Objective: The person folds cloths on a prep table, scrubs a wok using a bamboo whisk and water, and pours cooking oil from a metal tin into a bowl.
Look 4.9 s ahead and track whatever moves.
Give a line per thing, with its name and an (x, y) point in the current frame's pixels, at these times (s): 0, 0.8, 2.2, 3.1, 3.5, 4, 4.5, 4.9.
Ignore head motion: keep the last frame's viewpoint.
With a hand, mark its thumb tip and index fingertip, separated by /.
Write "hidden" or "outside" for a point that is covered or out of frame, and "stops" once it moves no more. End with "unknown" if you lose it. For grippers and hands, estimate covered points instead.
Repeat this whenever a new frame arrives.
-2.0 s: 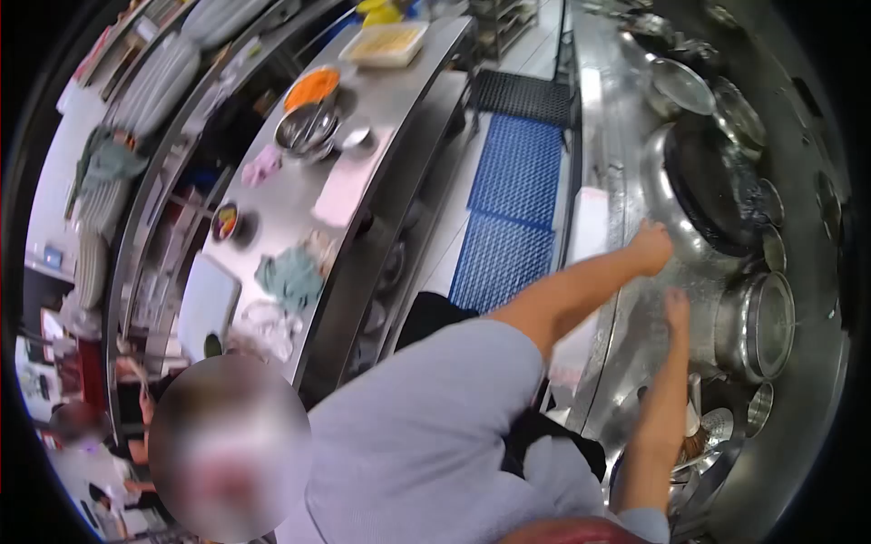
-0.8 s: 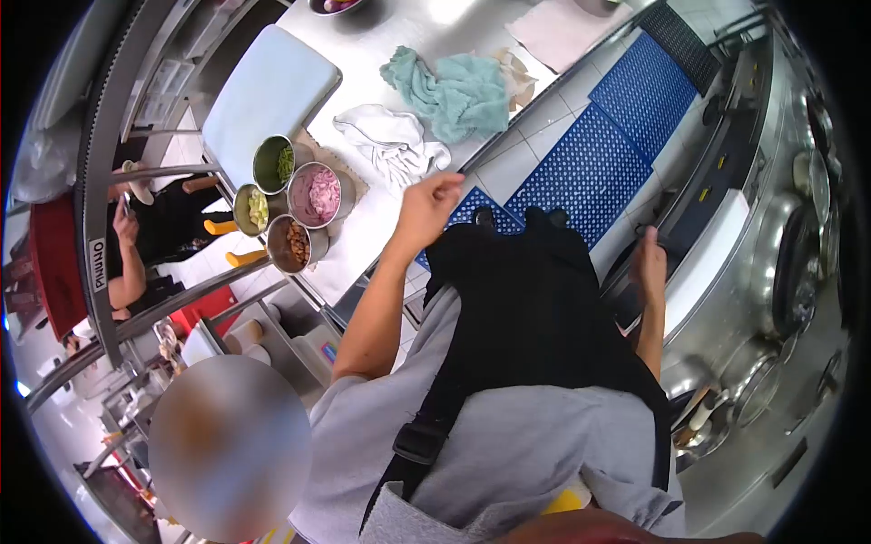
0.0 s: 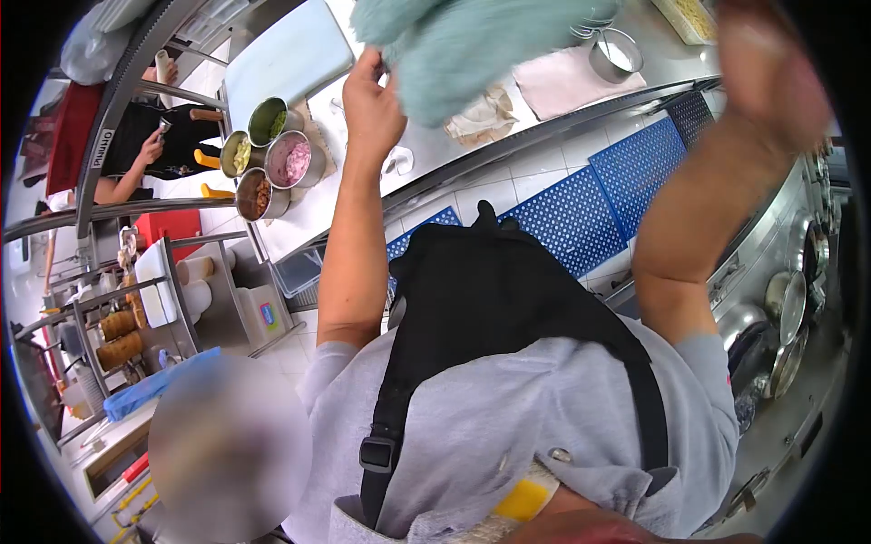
teal cloth: (456, 44) (604, 255) (572, 265) (465, 372) (495, 368) (574, 358) (572, 316) (589, 326)
stained beige rag: (482, 117) (482, 117) (506, 135) (527, 419) (524, 408) stops
left hand: (419, 74)/(394, 40) (619, 243)/(619, 235) (491, 121)/(508, 120) (503, 426)/(523, 436) (478, 368)/(489, 361) (592, 254)/(608, 251) (590, 382)/(603, 382) (602, 383)/(603, 384)

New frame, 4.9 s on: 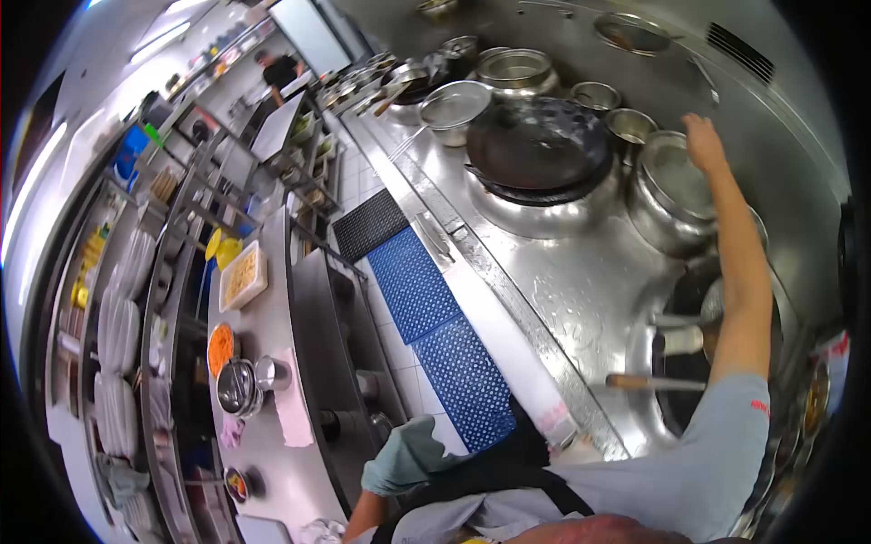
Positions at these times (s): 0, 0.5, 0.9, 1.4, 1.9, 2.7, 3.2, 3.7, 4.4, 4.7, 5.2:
teal cloth: (408, 456) (384, 436) (340, 463) (312, 492) (268, 506) (218, 513) (288, 497) (300, 492) (298, 493) (253, 503) (210, 507)
left hand: (443, 456)/(445, 454) (423, 437)/(409, 402) (360, 472)/(348, 447) (301, 527)/(305, 518) outside outside (313, 537)/outside (268, 519)/(268, 518) (272, 517)/(271, 517) (240, 536)/(237, 537) outside
right hand: (695, 135)/(687, 118) (630, 165)/(627, 156) (359, 456)/(360, 447) (302, 428)/(312, 436) (257, 408)/(257, 406) (211, 451)/(208, 449) (260, 459)/(261, 458) (252, 459)/(251, 456) (257, 452)/(255, 450) (220, 453)/(218, 452) (191, 449)/(186, 448)

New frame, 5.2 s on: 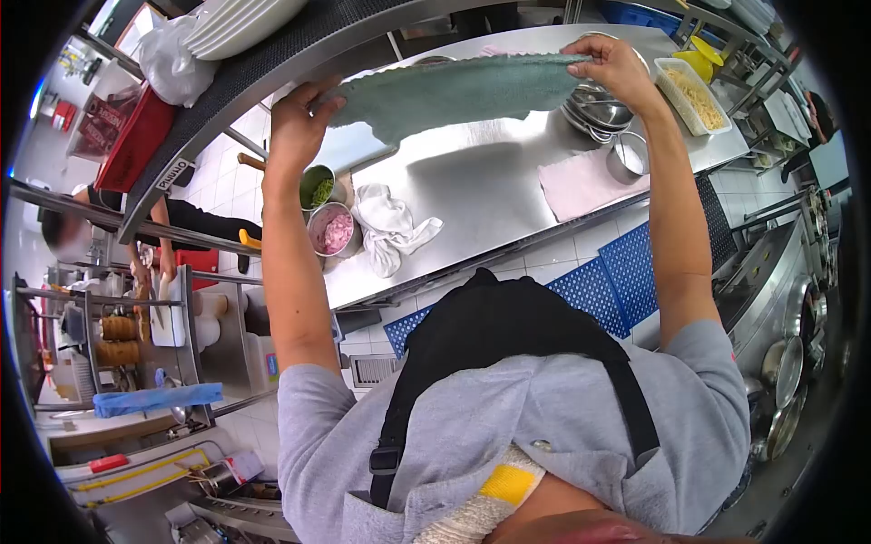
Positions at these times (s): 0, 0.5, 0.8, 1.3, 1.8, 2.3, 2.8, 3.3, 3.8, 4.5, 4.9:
teal cloth: (456, 92) (500, 150) (491, 102) (468, 167) (452, 149) (449, 137) (473, 170) (461, 121) (463, 184) (461, 176) (457, 174)
left hand: (339, 100)/(332, 84) (337, 108)/(330, 100) (347, 95)/(342, 89) (409, 221)/(404, 219) (415, 171)/(390, 162) (417, 158)/(415, 141) (410, 111)/(406, 110) (425, 183)/(424, 173) (443, 228)/(439, 223) (445, 229)/(450, 219) (442, 206)/(442, 202)
right hand: (572, 67)/(566, 53) (584, 71)/(585, 63) (584, 60)/(578, 51) (556, 185)/(550, 179) (476, 153)/(473, 130) (461, 134)/(459, 123) (502, 99)/(504, 89) (510, 163)/(507, 150) (505, 216)/(506, 208) (503, 222)/(494, 208) (489, 202)/(486, 190)

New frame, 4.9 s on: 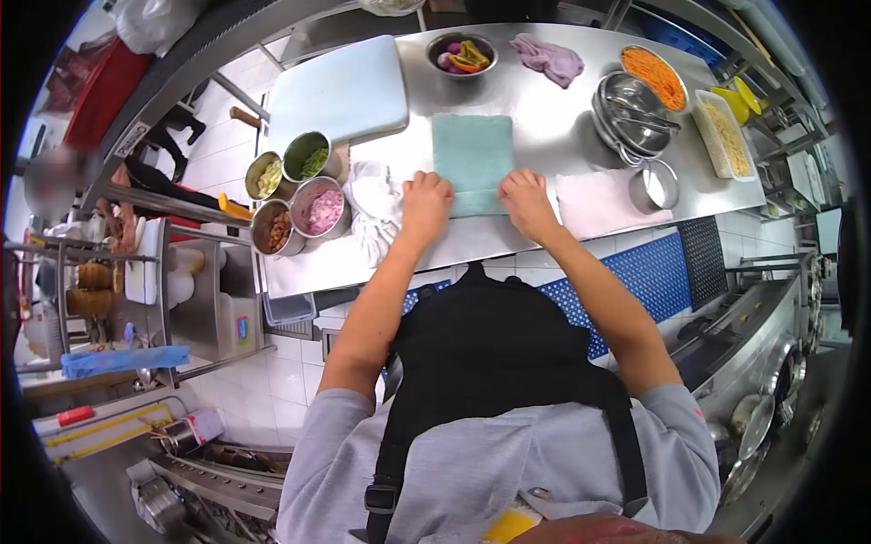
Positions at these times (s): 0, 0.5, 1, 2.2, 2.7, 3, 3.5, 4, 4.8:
teal cloth: (474, 163) (474, 164) (475, 153) (463, 143) (500, 398) (405, 506) (376, 513) (374, 520) (370, 520)
left hand: (450, 196)/(450, 191) (445, 206)/(448, 189) (450, 189)/(455, 166) (440, 131)/(437, 131) (515, 383)/(517, 370) (420, 511)/(431, 506) (388, 527)/(401, 524) (372, 515)/(382, 532) (366, 512)/(377, 535)
right hand: (503, 202)/(502, 188) (508, 201)/(506, 188) (511, 191)/(508, 171) (494, 148)/(505, 154) (499, 431)/(501, 434) (390, 517)/(387, 515) (362, 523)/(355, 514) (363, 524)/(362, 530) (359, 514)/(368, 533)

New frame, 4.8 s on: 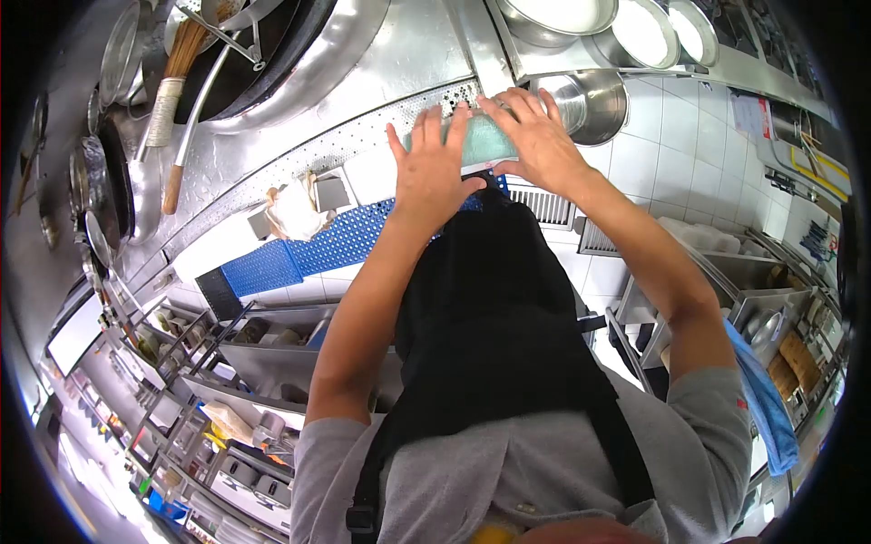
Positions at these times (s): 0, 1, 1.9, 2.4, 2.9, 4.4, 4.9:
teal cloth: (479, 139) (443, 149) stops
bamboo whisk: (174, 84) (174, 84) (174, 84) (174, 84) (174, 84) (196, 55) (203, 60)
metal tongs: (225, 38) (225, 38) (225, 38) (225, 38) (225, 38) outside (137, 229)
perforated metal skimmer: hidden (208, 10) (208, 10) (202, 5) hidden (164, 152) (164, 152)
small metal sieve cup: hidden outside (192, 14) hidden hidden hidden hidden
left hand: (479, 179)/(460, 108) (480, 202)/(455, 130) (133, 268)/(114, 268) (131, 132)/(135, 139) (50, 227)/(52, 232) (122, 145)/(124, 130) (145, 260)/(146, 259)
right hand: (502, 158)/(486, 105) (477, 178)/(464, 128) (225, 34)/(217, 24) (168, 5)/outside (100, 136)/(116, 114) outside (201, 149)/(215, 130)

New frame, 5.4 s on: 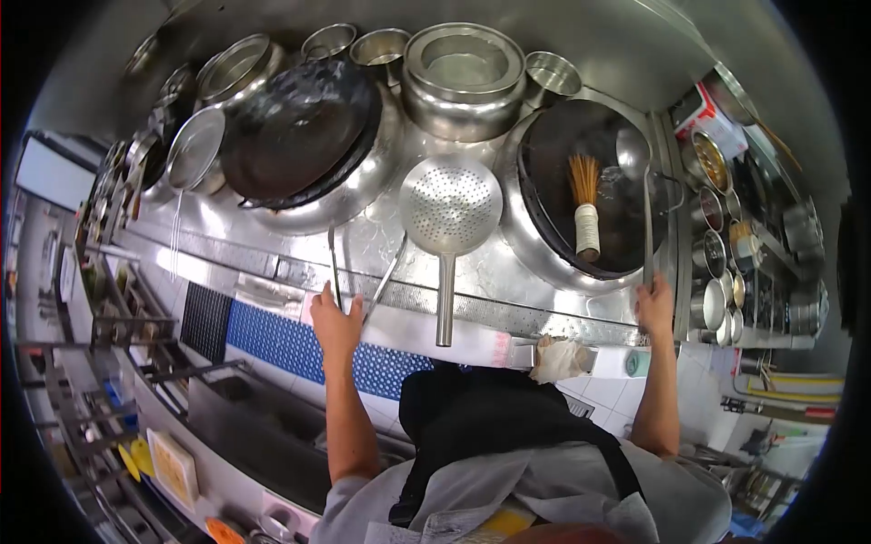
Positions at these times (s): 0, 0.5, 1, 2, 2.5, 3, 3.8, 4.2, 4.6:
black two-handled wok: (596, 188) (596, 188) (603, 193) (599, 195) (635, 220) (621, 204) (614, 197) stops
bamboo whisk: (585, 207) (585, 207) (585, 207) (585, 207) (585, 207) (585, 207) (582, 180) (580, 172) (595, 189)
metal ladle with wooden handle: (648, 218) (554, 43) (603, 113) (737, 246) (735, 247) (716, 199) (626, 132) (701, 216) (633, 121)
left hand: (362, 301)/(334, 285) (600, 297)/(600, 275) (576, 192)/(571, 177) (545, 190)/(532, 181) (601, 282)/(592, 283) (626, 292)/(614, 297) (624, 218)/(602, 206) (607, 192)/(591, 194) (620, 224)/(591, 204)
right hand: (638, 282)/(643, 268) (580, 94)/(574, 86) (619, 129)/(614, 133) (735, 283)/(732, 271) (728, 299)/(724, 288) (710, 255)/(704, 241) (644, 172)/(630, 166) (714, 284)/(705, 260) (647, 182)/(646, 156)

